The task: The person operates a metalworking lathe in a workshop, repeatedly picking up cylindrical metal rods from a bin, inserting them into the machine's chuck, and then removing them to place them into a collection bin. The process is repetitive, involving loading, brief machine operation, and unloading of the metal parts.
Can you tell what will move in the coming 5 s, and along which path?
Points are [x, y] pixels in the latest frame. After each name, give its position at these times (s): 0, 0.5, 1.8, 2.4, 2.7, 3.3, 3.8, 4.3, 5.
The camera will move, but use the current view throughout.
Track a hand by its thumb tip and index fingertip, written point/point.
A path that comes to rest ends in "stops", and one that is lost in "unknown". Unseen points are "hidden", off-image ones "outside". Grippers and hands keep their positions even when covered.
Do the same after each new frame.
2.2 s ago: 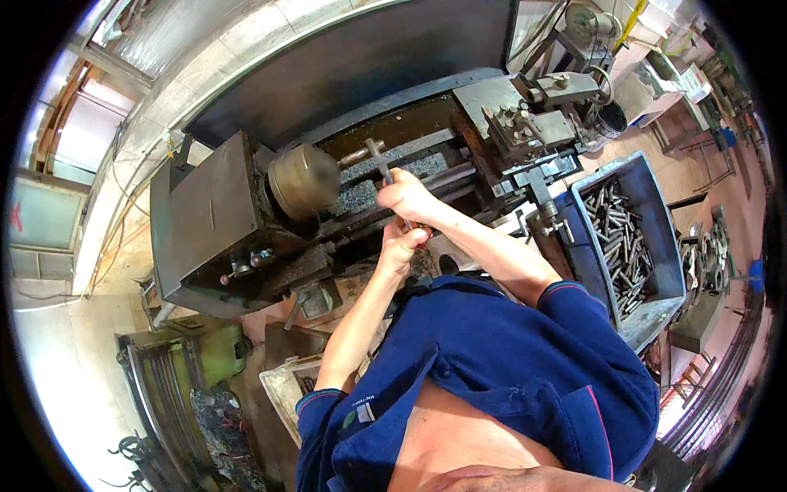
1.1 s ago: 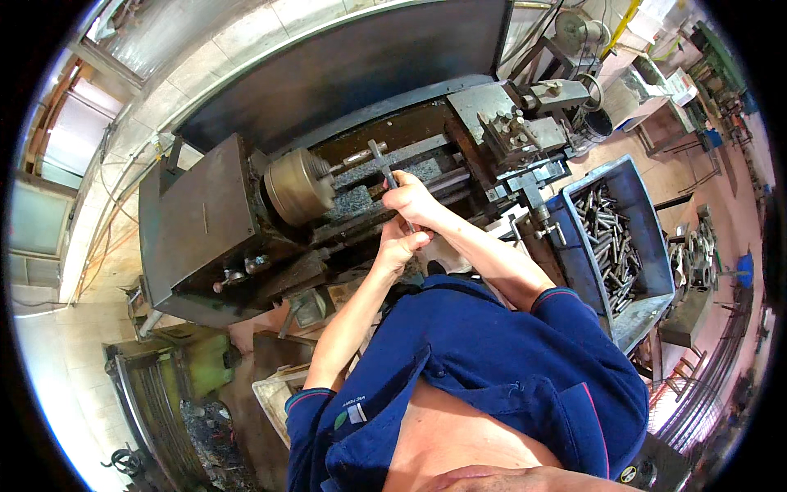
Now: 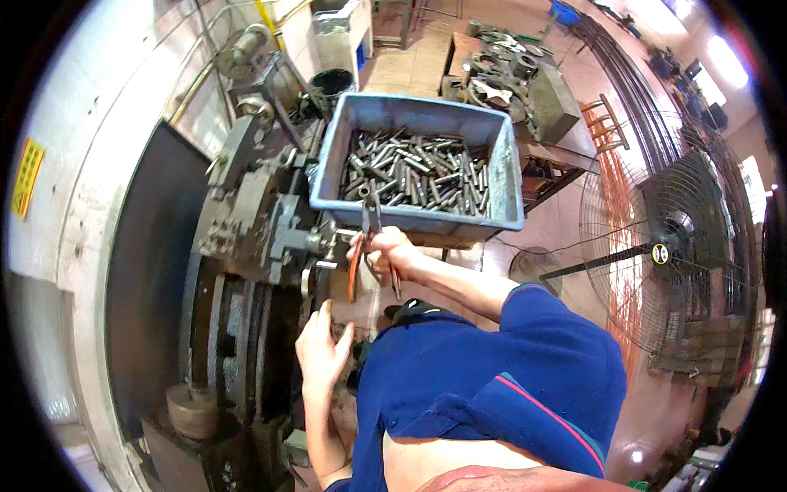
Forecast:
red-handled pliers: [371, 240] [393, 246] [341, 389] [353, 376] [344, 395] [355, 465] [357, 455] [328, 428] [328, 414]
perforated steel tube: hidden hidden hidden hidden [390, 461] outside outside [314, 458] [307, 426]
left hand: [349, 327]/[328, 304] [430, 332]/[425, 260] [404, 482]/[400, 481] [398, 444]/[397, 444] [395, 460]/[399, 462] outside/[402, 489] outside [325, 474]/[318, 468] [313, 434]/[305, 427]
right hand: [368, 243]/[356, 241] [392, 243]/[377, 252] [332, 384]/[334, 393] [348, 371]/[346, 380] [334, 393]/[335, 399] [348, 469]/[362, 466] [362, 454]/[363, 457] [359, 426]/[348, 430] [356, 427]/[347, 418]

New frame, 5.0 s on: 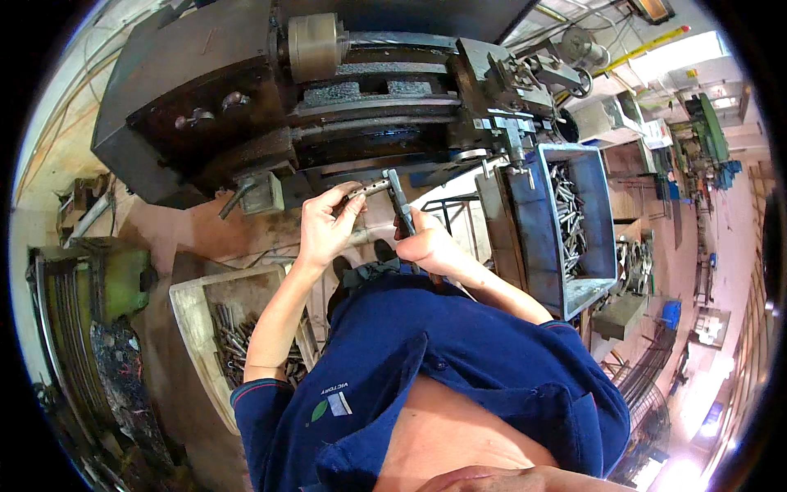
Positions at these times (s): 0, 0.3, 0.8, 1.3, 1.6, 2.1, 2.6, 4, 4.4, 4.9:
red-handled pliers: [402, 209] [416, 196] [436, 147] [444, 103] [439, 83] [427, 79] [391, 78] [389, 79] [401, 82] [388, 73]
perforated steel tube: [371, 188] [386, 176] [412, 130] [425, 70] [422, 53] [405, 51] [366, 53] [363, 55] [377, 55] [366, 49]
left hand: [362, 198]/[362, 187] [378, 185]/[378, 174] [396, 129]/[395, 127] [447, 164]/[436, 141] [448, 144]/[448, 127] [446, 138]/[442, 125] [422, 139]/[414, 124] [422, 145]/[419, 132] [425, 146]/[422, 131] [418, 137]/[412, 128]
right hand: [402, 246]/[399, 233] [416, 232]/[411, 217] [441, 180]/[434, 165] [431, 117]/[432, 110] [426, 97]/[430, 94] [417, 90]/[420, 90] [383, 93]/[387, 94] [384, 94]/[389, 93] [392, 95]/[395, 94] [382, 88]/[389, 86]

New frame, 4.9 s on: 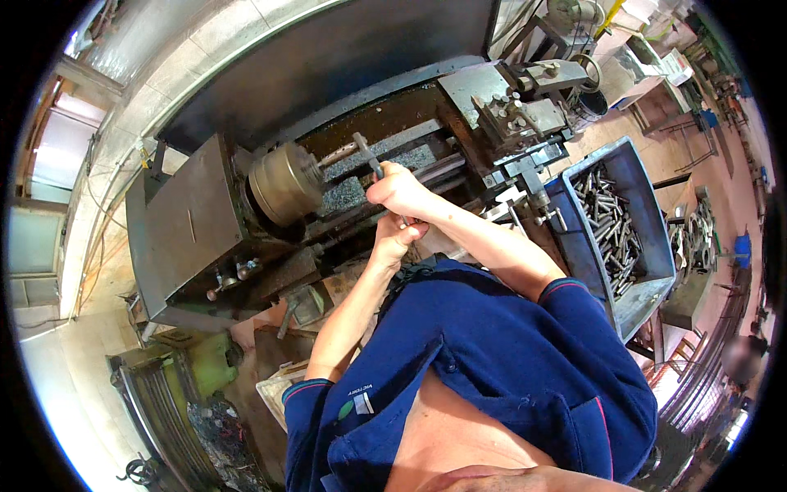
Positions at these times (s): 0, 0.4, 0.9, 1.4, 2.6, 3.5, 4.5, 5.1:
red-handled pliers: [375, 169] [372, 170] [373, 169] [428, 179] [584, 249] [459, 327] [447, 322] [434, 339]
perforated steel tube: [342, 153] [340, 153] [341, 154] [403, 142] hidden hidden hidden hidden
left hand: [427, 230]/[421, 214] [420, 228]/[415, 216] [419, 229]/[414, 219] [450, 244]/[444, 224] [481, 289]/[481, 273] [338, 337]/[331, 325] [333, 344]/[327, 331] [329, 356]/[330, 343]
right hand: [375, 189]/[382, 183] [370, 191]/[375, 185] [371, 192]/[376, 187] [423, 198]/[426, 185] [585, 248]/[580, 240] [461, 338]/[445, 325] [448, 333]/[440, 328] [445, 357]/[422, 339]

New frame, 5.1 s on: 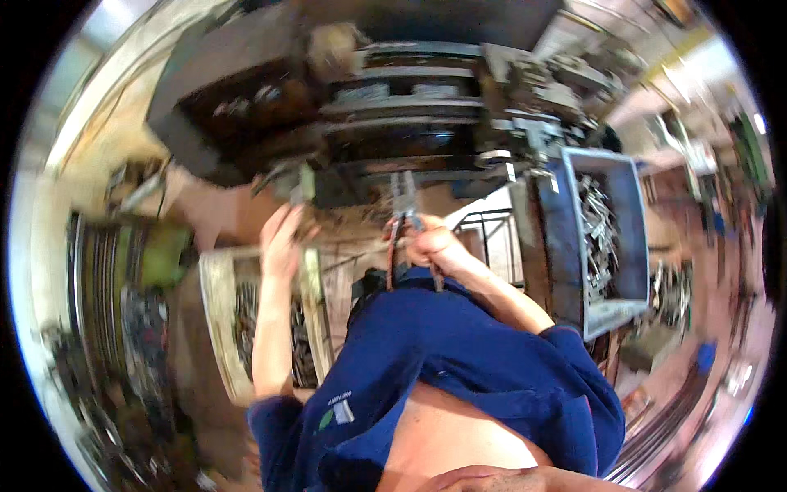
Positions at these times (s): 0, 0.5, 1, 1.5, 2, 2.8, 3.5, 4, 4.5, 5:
red-handled pliers: [406, 224] [392, 216] [399, 219] [401, 218] [439, 140] [442, 87] [410, 79] [401, 79] [404, 81] [414, 80]
perforated steel tube: [296, 197] [360, 182] [379, 192] [372, 199] [425, 107] [426, 63] [387, 58] [381, 58] [382, 61] [394, 59]
left hand: [293, 213]/[299, 204] [356, 187]/[360, 191] [377, 194]/[378, 200] [352, 177]/[356, 175] [413, 203]/[419, 175] [453, 137]/[453, 126] [427, 127]/[429, 122] [424, 129]/[424, 117] [425, 133]/[423, 124] [433, 129]/[432, 119]
right hand: [412, 243]/[393, 225] [405, 253]/[390, 234] [401, 254]/[400, 237] [397, 252]/[400, 241] [424, 161]/[433, 153] [431, 99]/[436, 100] [399, 93]/[406, 93] [393, 94]/[401, 93] [395, 96]/[401, 94] [401, 95]/[408, 93]

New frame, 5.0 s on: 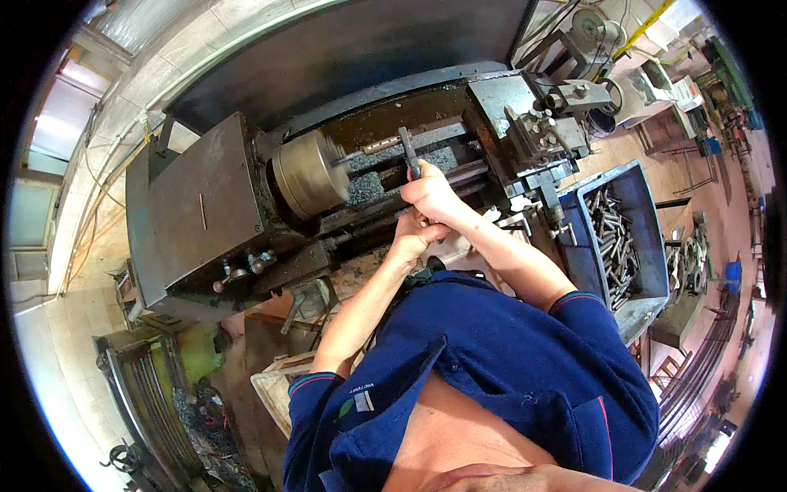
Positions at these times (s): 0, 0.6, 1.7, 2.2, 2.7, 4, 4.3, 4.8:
red-handled pliers: [413, 166] [404, 169] [411, 166] [486, 198] [547, 259] [484, 287] [454, 291] [436, 300]
perforated steel tube: [382, 144] [371, 148] [378, 143] [491, 164] [572, 229] hidden hidden hidden
left hand: [450, 229]/[444, 210] [441, 234]/[439, 217] [444, 228]/[441, 215] [472, 258]/[458, 219] [493, 286]/[499, 261] [343, 343]/[336, 335] [320, 379]/[308, 373] [348, 389]/[347, 388]
right hand: [404, 190]/[410, 183] [399, 193]/[404, 186] [403, 186]/[410, 182] [470, 222]/[469, 192] [540, 264]/[536, 259] [488, 292]/[471, 282] [460, 295]/[443, 291] [439, 300]/[426, 302]

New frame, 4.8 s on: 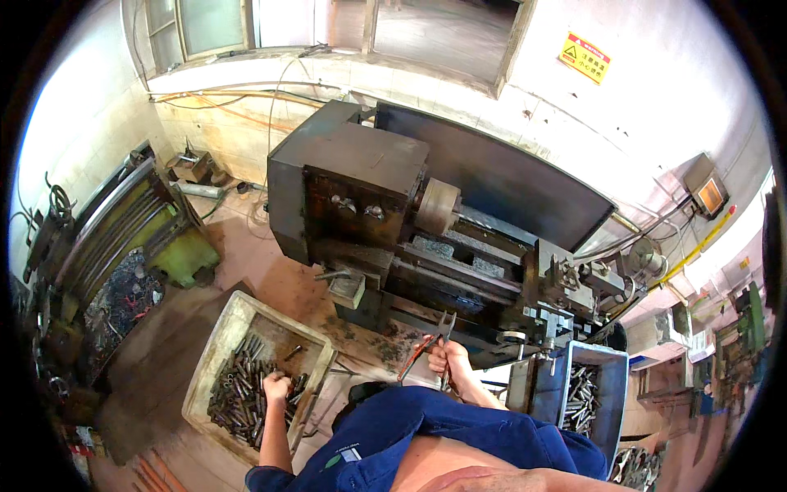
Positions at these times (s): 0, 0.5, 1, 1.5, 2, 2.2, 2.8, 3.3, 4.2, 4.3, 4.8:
red-handled pliers: [438, 342] [434, 346] [449, 352] [457, 362] [460, 359] [436, 344] [424, 349] [427, 348] [498, 284] [502, 275] [502, 259]
perforated steel tube: [293, 353] [293, 353] [293, 353] [293, 353] [282, 356] [300, 330] [400, 328] [408, 326] [493, 257] [497, 248] [493, 236]
left hand: [287, 380]/[287, 378] [290, 396]/[288, 397] [280, 374]/[278, 366] [286, 359]/[286, 356] [281, 360]/[275, 359] [290, 340]/[287, 334] [391, 337]/[388, 325] [393, 330]/[392, 318] [481, 338]/[486, 318] [488, 324]/[492, 306] [503, 301]/[502, 292]
right hand: [440, 343]/[430, 339] [440, 348]/[431, 344] [457, 347]/[441, 343] [466, 357]/[449, 355] [469, 355]/[456, 351] [439, 354]/[426, 343] [424, 376]/[417, 364] [418, 373]/[422, 366] [483, 293]/[489, 286] [489, 283]/[493, 273] [489, 270]/[491, 266]

